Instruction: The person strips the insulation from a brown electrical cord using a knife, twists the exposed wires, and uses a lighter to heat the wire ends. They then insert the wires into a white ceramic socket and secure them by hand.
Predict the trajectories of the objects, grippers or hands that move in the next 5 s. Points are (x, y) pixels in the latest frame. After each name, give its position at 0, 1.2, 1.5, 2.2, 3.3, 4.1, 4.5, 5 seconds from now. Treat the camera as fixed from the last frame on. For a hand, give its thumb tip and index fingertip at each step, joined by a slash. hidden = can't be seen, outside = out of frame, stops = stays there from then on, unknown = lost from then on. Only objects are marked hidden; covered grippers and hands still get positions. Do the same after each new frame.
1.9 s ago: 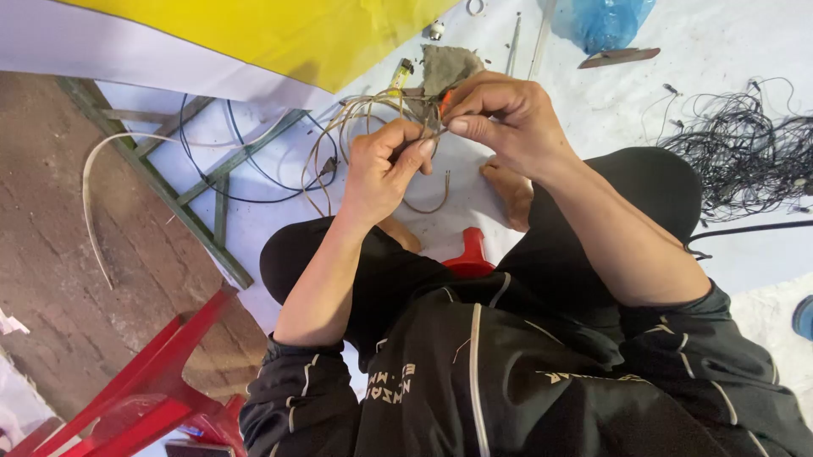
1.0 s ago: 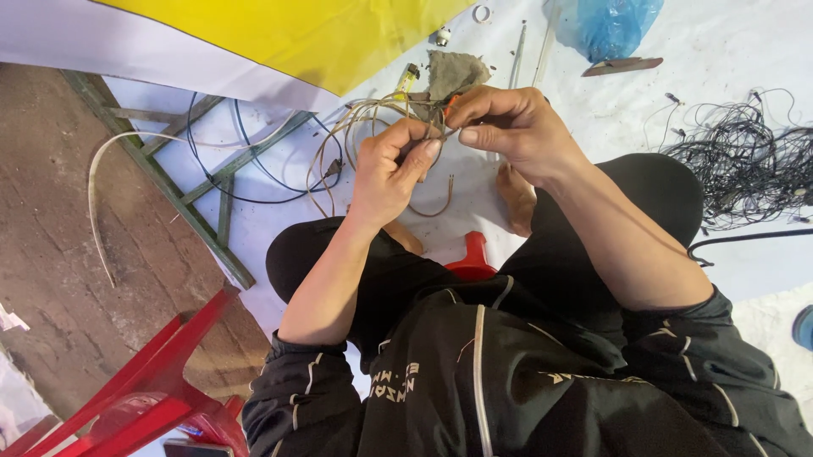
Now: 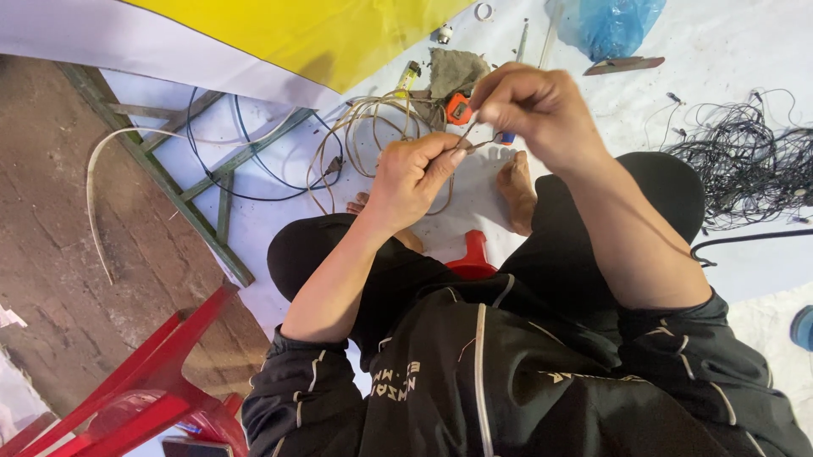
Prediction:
brown electrical cord: (379, 127) (377, 126) (377, 122) (438, 115) (424, 106) (388, 132) (363, 148) (373, 160)
blue-handled screwdriver: (520, 53) (520, 53) (520, 53) (520, 53) (520, 53) (530, 72) (377, 169) (367, 173)
left hand: (463, 152)/(466, 150) (459, 147)/(448, 155) (446, 140)/(451, 137) (380, 119)/(390, 107) (355, 122)/(359, 120) (346, 140)/(347, 134) (332, 144)/(337, 136) (367, 146)/(366, 141)
right hand: (478, 112)/(480, 117) (458, 138)/(463, 132) (484, 105)/(480, 97) (666, 79)/(655, 78) (529, 112)/(528, 110) (518, 110)/(509, 83) (423, 159)/(409, 158) (410, 162)/(376, 126)

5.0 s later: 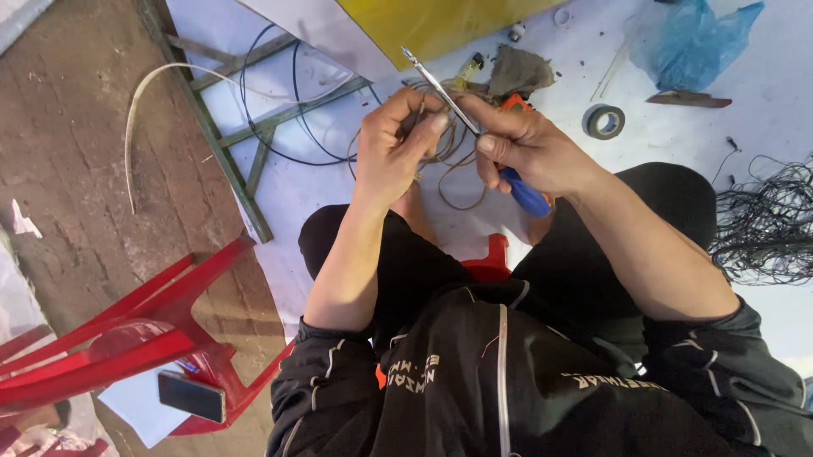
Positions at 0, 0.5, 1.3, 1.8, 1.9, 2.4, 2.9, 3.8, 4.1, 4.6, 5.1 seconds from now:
brown electrical cord: (447, 133) (466, 123) (443, 105) (445, 100) (458, 121) (454, 133) (438, 114) (454, 120) (456, 140) (438, 202) (424, 199)
blue-handled screwdriver: (480, 135) (474, 76) (487, 132) (611, 126) (637, 125) (499, 141) (530, 116) (484, 149) (543, 122) (558, 141) (578, 122)
left hand: (445, 117)/(445, 112) (476, 107)/(458, 118) (458, 117)/(451, 147) (464, 122)/(484, 110) (444, 116)/(461, 106) (458, 125)/(468, 120) (462, 133)/(472, 140) (445, 111)/(451, 115) (426, 124)/(439, 115) (421, 173)/(424, 145) (422, 142)/(426, 107)
right hand: (481, 143)/(458, 99) (509, 112)/(492, 73) (488, 146)/(461, 95) (705, 52)/(609, 60) (671, 22)/(658, 4) (498, 147)/(477, 90) (528, 123)/(512, 71) (452, 156)/(467, 154) (497, 126)/(496, 138) (572, 80)/(613, 111) (495, 119)/(501, 116)

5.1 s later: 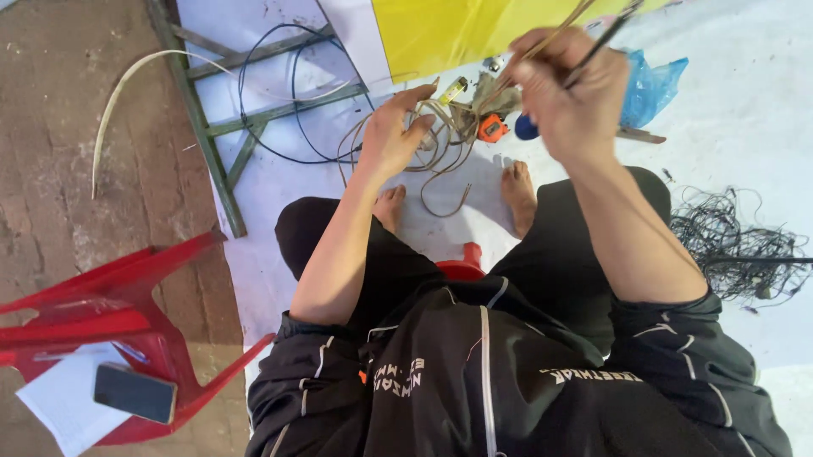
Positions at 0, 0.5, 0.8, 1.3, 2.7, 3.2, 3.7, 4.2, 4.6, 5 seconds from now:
brown electrical cord: (445, 133) (422, 96) (416, 85) (425, 93) (466, 64) (459, 70) (455, 76) stops
blue-handled screwdriver: (574, 74) (540, 92) (551, 88) (603, 70) (686, 61) (697, 64) (702, 72) (691, 73) (682, 75) (667, 74)
left hand: (429, 117)/(435, 88) (454, 132)/(456, 149) (450, 123)/(461, 98) (359, 84)/(361, 81) (449, 98)/(465, 91) (434, 88)/(449, 84) (419, 91)/(433, 85) (408, 65)/(422, 65) stops
right hand: (515, 56)/(517, 60) (492, 85)/(486, 85) (496, 84)/(498, 81) (558, 52)/(551, 67) (649, 35)/(630, 52) (662, 29)/(646, 55) (665, 38)/(654, 52) (653, 38)/(639, 57) (639, 45)/(626, 59) (621, 52)/(611, 66)

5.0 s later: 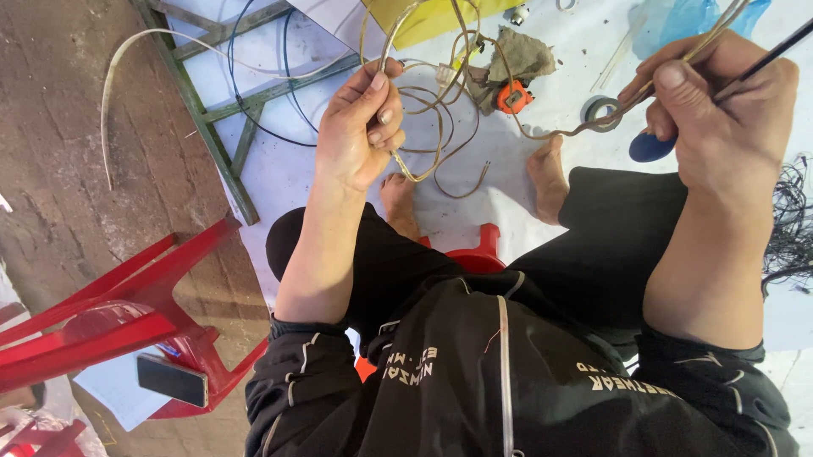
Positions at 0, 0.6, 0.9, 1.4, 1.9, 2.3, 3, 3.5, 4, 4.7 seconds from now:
brown electrical cord: (438, 95) (426, 104) (431, 113) (436, 109) (428, 119) (432, 124) (441, 122) (450, 110) (443, 102) (425, 83)
blue-handled screwdriver: (722, 94) (698, 134) (711, 133) (709, 136) (669, 86) (640, 93) (648, 108) (569, 102) (595, 113) (504, 127)
left hand: (382, 73)/(400, 73) (362, 90)/(361, 75) (349, 90)/(360, 85) (366, 90)/(377, 83) (367, 98)/(365, 87) (440, 195)/(444, 179) (483, 161)/(485, 156) (401, 83)/(405, 93) (397, 85)/(408, 74) (499, 125)/(496, 109)
right hand: (659, 62)/(646, 73) (790, 35)/(761, 47) outside/(784, 77) outside/(782, 53) (613, 81)/(606, 83) (605, 90)/(661, 142) (619, 91)/(615, 104) (565, 100)/(556, 94) (533, 121)/(518, 105) (468, 159)/(504, 160)

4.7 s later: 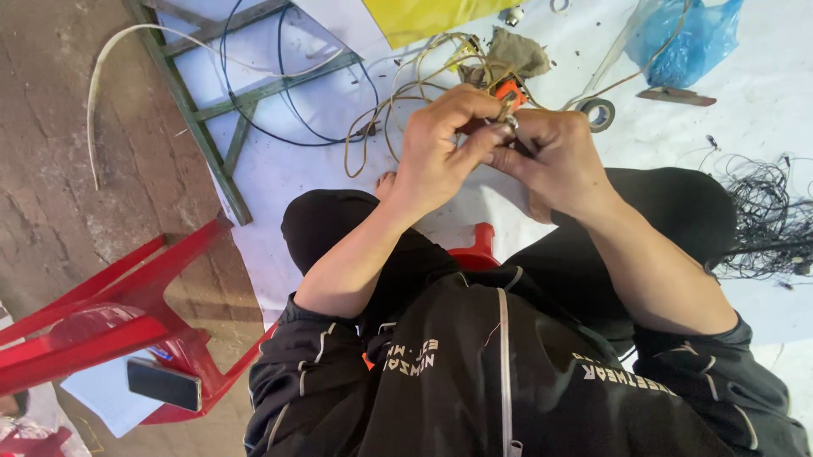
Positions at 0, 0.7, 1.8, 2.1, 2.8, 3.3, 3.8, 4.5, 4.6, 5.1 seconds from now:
brown electrical cord: (432, 86) (431, 89) (448, 81) (446, 82) (450, 83) (447, 91) (441, 96) (435, 100) (429, 102) (428, 104)
blue-handled screwdriver: (511, 131) (569, 117) (547, 150) (570, 119) (507, 166) (520, 162) (544, 118) (516, 174) (504, 143) (517, 173)
left hand: (507, 129)/(504, 113) (491, 132)/(495, 122) (479, 134)/(467, 135) (479, 137)/(472, 129) (471, 134)/(452, 130) (470, 134)/(462, 142) (486, 144)/(476, 149) (475, 155)/(464, 162) (474, 160)/(467, 164) (466, 159)/(468, 162)
right hand: (474, 162)/(509, 163) (498, 126)/(507, 107) (510, 111)/(505, 120) (504, 129)/(512, 141) (498, 124)/(498, 127) (480, 137)/(487, 114) (495, 134)/(499, 142) (492, 140)/(492, 147) (486, 162)/(515, 165) (479, 149)/(479, 147)

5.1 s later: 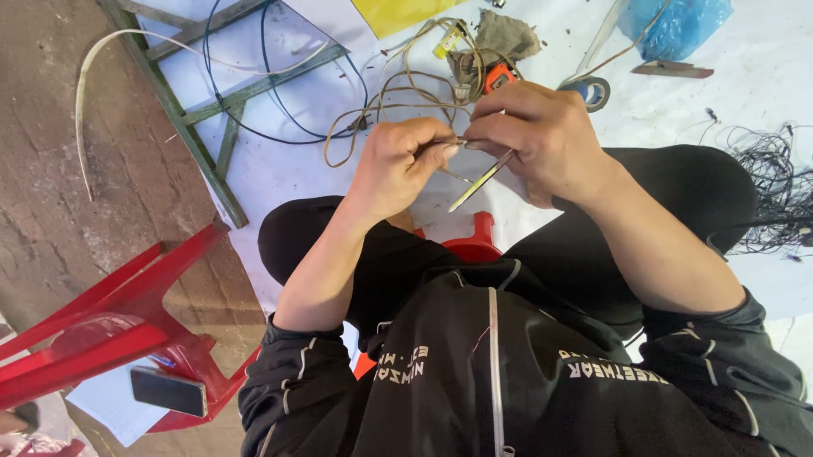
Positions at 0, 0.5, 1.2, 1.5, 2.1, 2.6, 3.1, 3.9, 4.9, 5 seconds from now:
brown electrical cord: (413, 91) (410, 94) (414, 92) (425, 84) (454, 34) (467, 17) (456, 34) (429, 94) (424, 105) (425, 106)
blue-handled screwdriver: (508, 156) (510, 130) (547, 136) (549, 65) (550, 79) stops
yellow lighter: (450, 39) (450, 39) (450, 39) (450, 39) (450, 39) (450, 39) (471, 59) (501, 44) (484, 119) (484, 118)
left hand: (456, 145)/(458, 148) (453, 147)/(462, 156) (428, 119)/(435, 118) (347, 99)/(348, 91) (334, 82)/(336, 78) (370, 76)/(363, 71) (356, 89)/(354, 87) (375, 103)/(379, 95) (437, 127)/(434, 123) (439, 131)/(437, 127)
right hand: (467, 134)/(468, 132) (484, 153)/(480, 136) (504, 101)/(504, 119) outside/(549, 13) (545, 79)/(581, 55) (481, 53)/(479, 41) (462, 74)/(460, 75) (497, 52)/(496, 43) (439, 127)/(442, 111) (438, 128)/(443, 118)

